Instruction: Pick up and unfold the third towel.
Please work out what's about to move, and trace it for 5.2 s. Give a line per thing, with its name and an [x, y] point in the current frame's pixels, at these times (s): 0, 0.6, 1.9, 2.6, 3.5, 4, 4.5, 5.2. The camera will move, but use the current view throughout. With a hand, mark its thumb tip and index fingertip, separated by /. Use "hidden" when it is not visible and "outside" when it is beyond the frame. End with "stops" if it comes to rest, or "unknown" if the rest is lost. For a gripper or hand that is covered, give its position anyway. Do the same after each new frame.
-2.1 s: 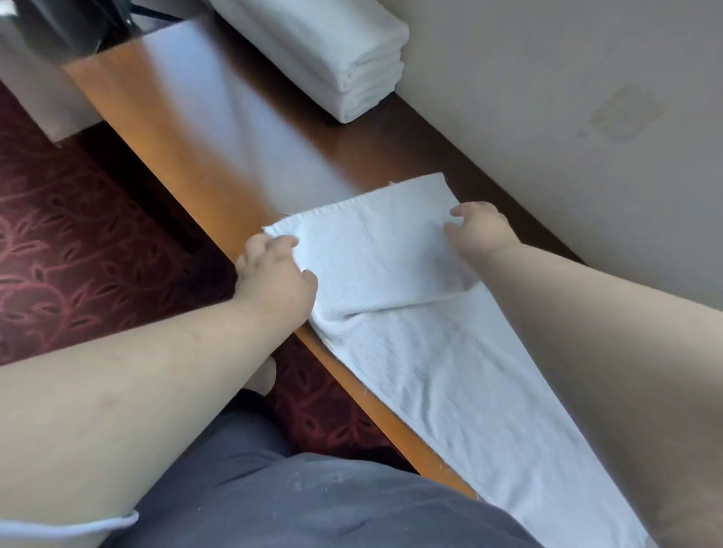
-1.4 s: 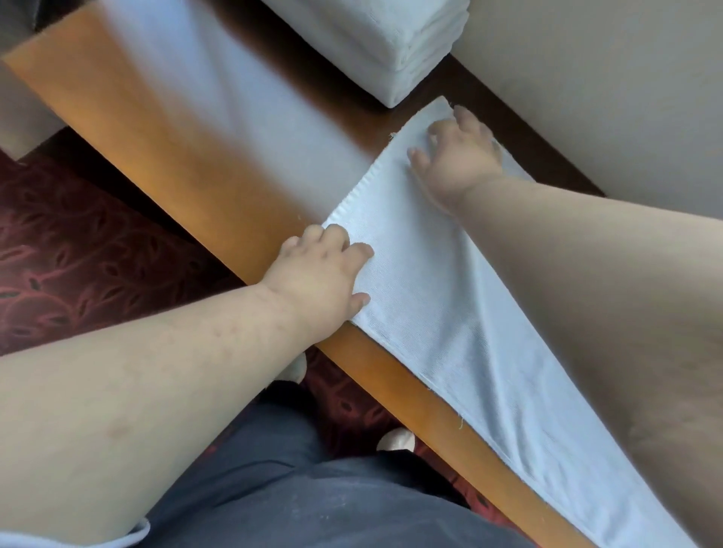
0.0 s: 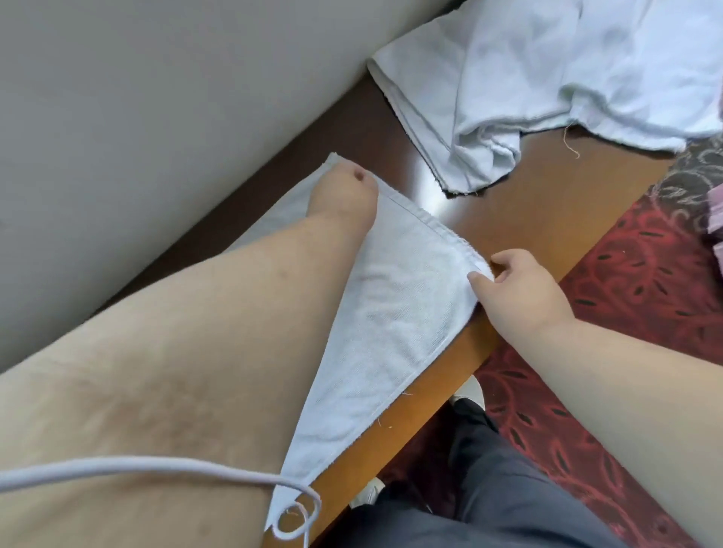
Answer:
white towel: [350, 328] [384, 301] [147, 458] [172, 445] [194, 390] [208, 397] [221, 431] [204, 378]
left hand: [365, 174]/[368, 182] [365, 151]/[360, 142] outside [156, 468]/[148, 442] [236, 519]/[205, 467] outside outside [23, 485]/outside
right hand: [472, 271]/[491, 257] [487, 269]/[497, 279] outside [194, 403]/[184, 387] [303, 462]/[280, 386] [346, 405]/[344, 391] [390, 412]/[371, 407] [241, 281]/[220, 259]

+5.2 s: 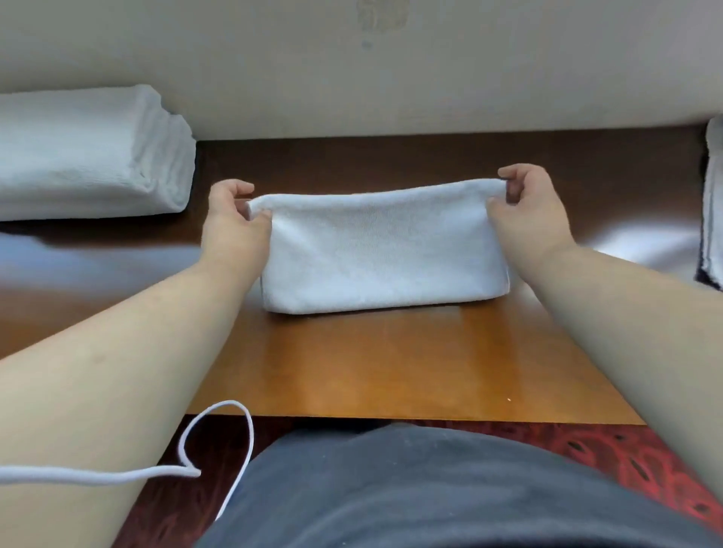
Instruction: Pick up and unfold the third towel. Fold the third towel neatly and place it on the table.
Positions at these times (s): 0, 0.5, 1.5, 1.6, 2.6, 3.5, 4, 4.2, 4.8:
white towel: [382, 246] [382, 255] [377, 250] [378, 247] [349, 207] [88, 87] [142, 157] [149, 161] [144, 155]
left hand: [261, 210]/[248, 186] [269, 210]/[246, 198] [296, 258]/[251, 246] [293, 249]/[258, 258] [142, 260]/[159, 215] outside outside outside outside
right hand: [500, 202]/[501, 174] [492, 215]/[508, 200] [478, 254]/[499, 231] [473, 257]/[490, 241] [524, 207]/[507, 155] [40, 23]/outside [107, 160]/[125, 141] [109, 131]/[121, 121] [108, 74]/[128, 43]

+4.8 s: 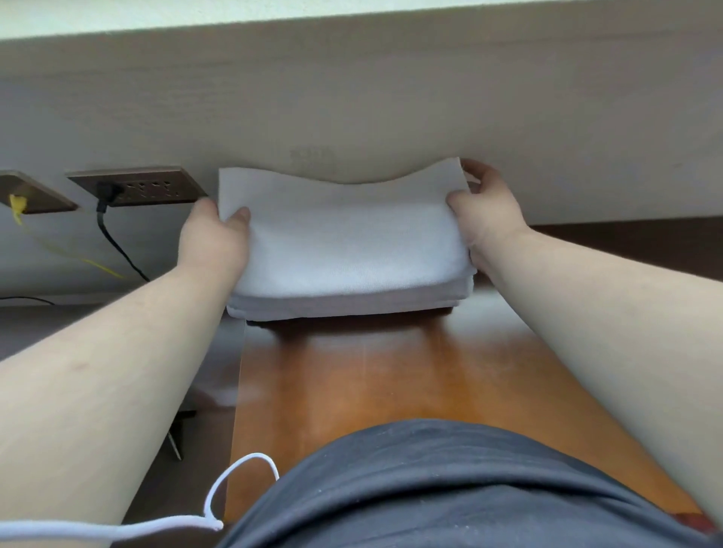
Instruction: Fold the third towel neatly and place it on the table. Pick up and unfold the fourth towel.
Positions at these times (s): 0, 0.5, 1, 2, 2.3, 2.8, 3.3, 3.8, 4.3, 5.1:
white towel: [345, 235] [342, 241] [351, 250] [391, 258] stops
left hand: [239, 206]/[228, 210] [241, 219]/[214, 231] [251, 227]/[231, 236] [381, 234]/[363, 202] [569, 205]/[528, 170] unknown
right hand: [460, 198]/[463, 166] [443, 238]/[463, 216] [457, 254]/[470, 234] [420, 230]/[438, 196] [633, 214]/[641, 200] unknown

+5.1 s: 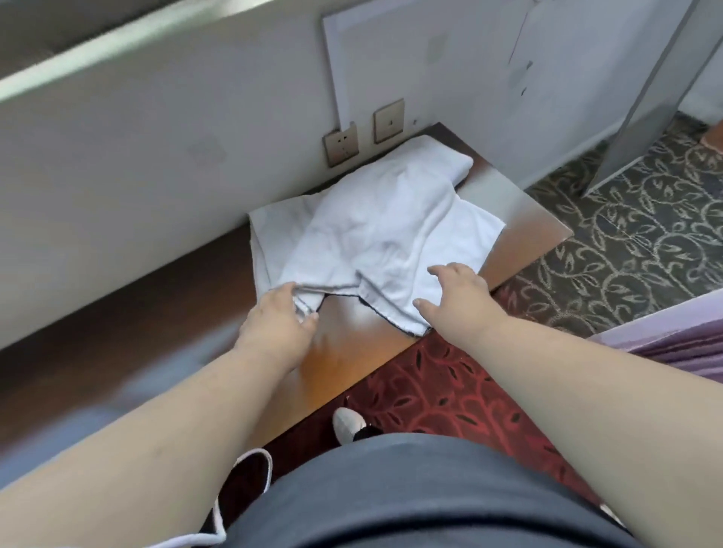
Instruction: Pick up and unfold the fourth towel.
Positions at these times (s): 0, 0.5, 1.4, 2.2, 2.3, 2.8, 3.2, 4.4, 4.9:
white towel with frayed edges: [373, 237] [373, 237] [364, 228] [154, 321] [82, 354] outside outside [56, 456] [48, 432]
left hand: [313, 310]/[294, 285] [319, 234]/[289, 214] [325, 229]/[315, 230] [117, 344]/[100, 352] [34, 387]/[14, 399] outside outside [60, 424]/[80, 381] [44, 337]/[53, 320]
right hand: [416, 298]/[431, 267] [396, 229]/[422, 207] [390, 169]/[394, 162] [146, 303]/[141, 293] [71, 342]/[55, 336] outside outside [119, 439]/[138, 432] [132, 397]/[136, 394]

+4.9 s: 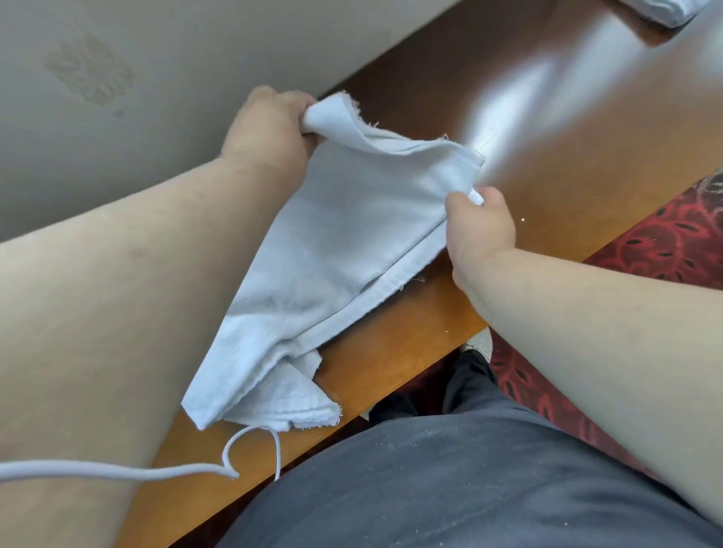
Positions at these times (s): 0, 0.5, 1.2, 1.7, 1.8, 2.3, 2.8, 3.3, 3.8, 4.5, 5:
white towel with frayed edges: [316, 260] [301, 226] [372, 174] [387, 175] [389, 172] [374, 189] [353, 216] [344, 244] [292, 318] [289, 296] [285, 284]
left hand: [319, 129]/[315, 110] [418, 271]/[405, 232] [506, 184]/[499, 169] [501, 203]/[505, 195] [499, 209]/[509, 198] [397, 249]/[407, 226] [369, 298]/[375, 260] [229, 312]/[193, 289] [181, 327]/[192, 326] [107, 363]/[82, 367] [186, 394]/[187, 408]
right hand: [456, 201]/[454, 199] [451, 208]/[461, 212] [531, 187]/[534, 180] [552, 164]/[539, 172] [562, 144]/[540, 174] [538, 172]/[536, 177] [505, 202]/[530, 143] [422, 278]/[416, 276] [195, 305]/[145, 293] [109, 257]/[106, 253] [116, 312]/[117, 336]

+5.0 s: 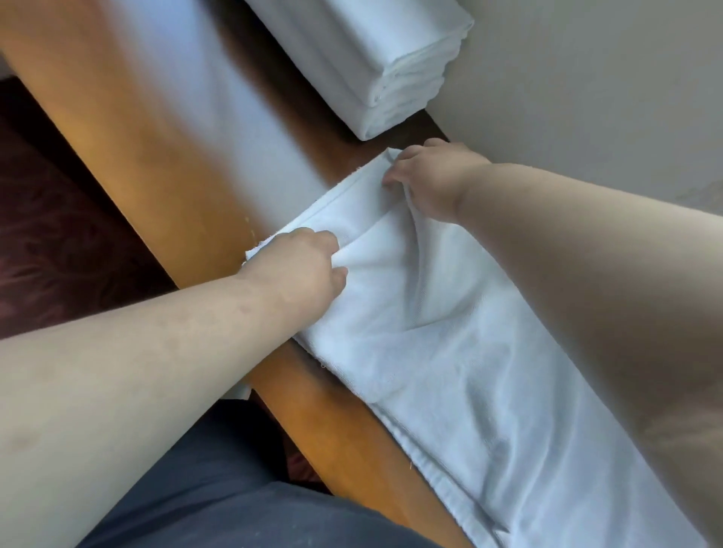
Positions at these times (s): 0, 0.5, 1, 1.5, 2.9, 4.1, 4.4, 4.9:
white towel with frayed edges: [480, 373] [477, 347] [444, 335] [438, 328] [444, 277] [463, 296] [473, 339] [473, 339]
left hand: [340, 262]/[321, 261] [312, 235]/[291, 231] [287, 220]/[263, 243] [267, 180]/[240, 222] [250, 224]/[277, 223] [269, 157]/[284, 160] [392, 205]/[413, 186] [472, 358]/[501, 358]
right hand: [419, 182]/[383, 177] [415, 128]/[421, 143] [413, 118]/[409, 115] [426, 116]/[420, 124] [264, 239]/[272, 226] [250, 274]/[252, 224] [338, 289]/[355, 259] [469, 459]/[491, 434]

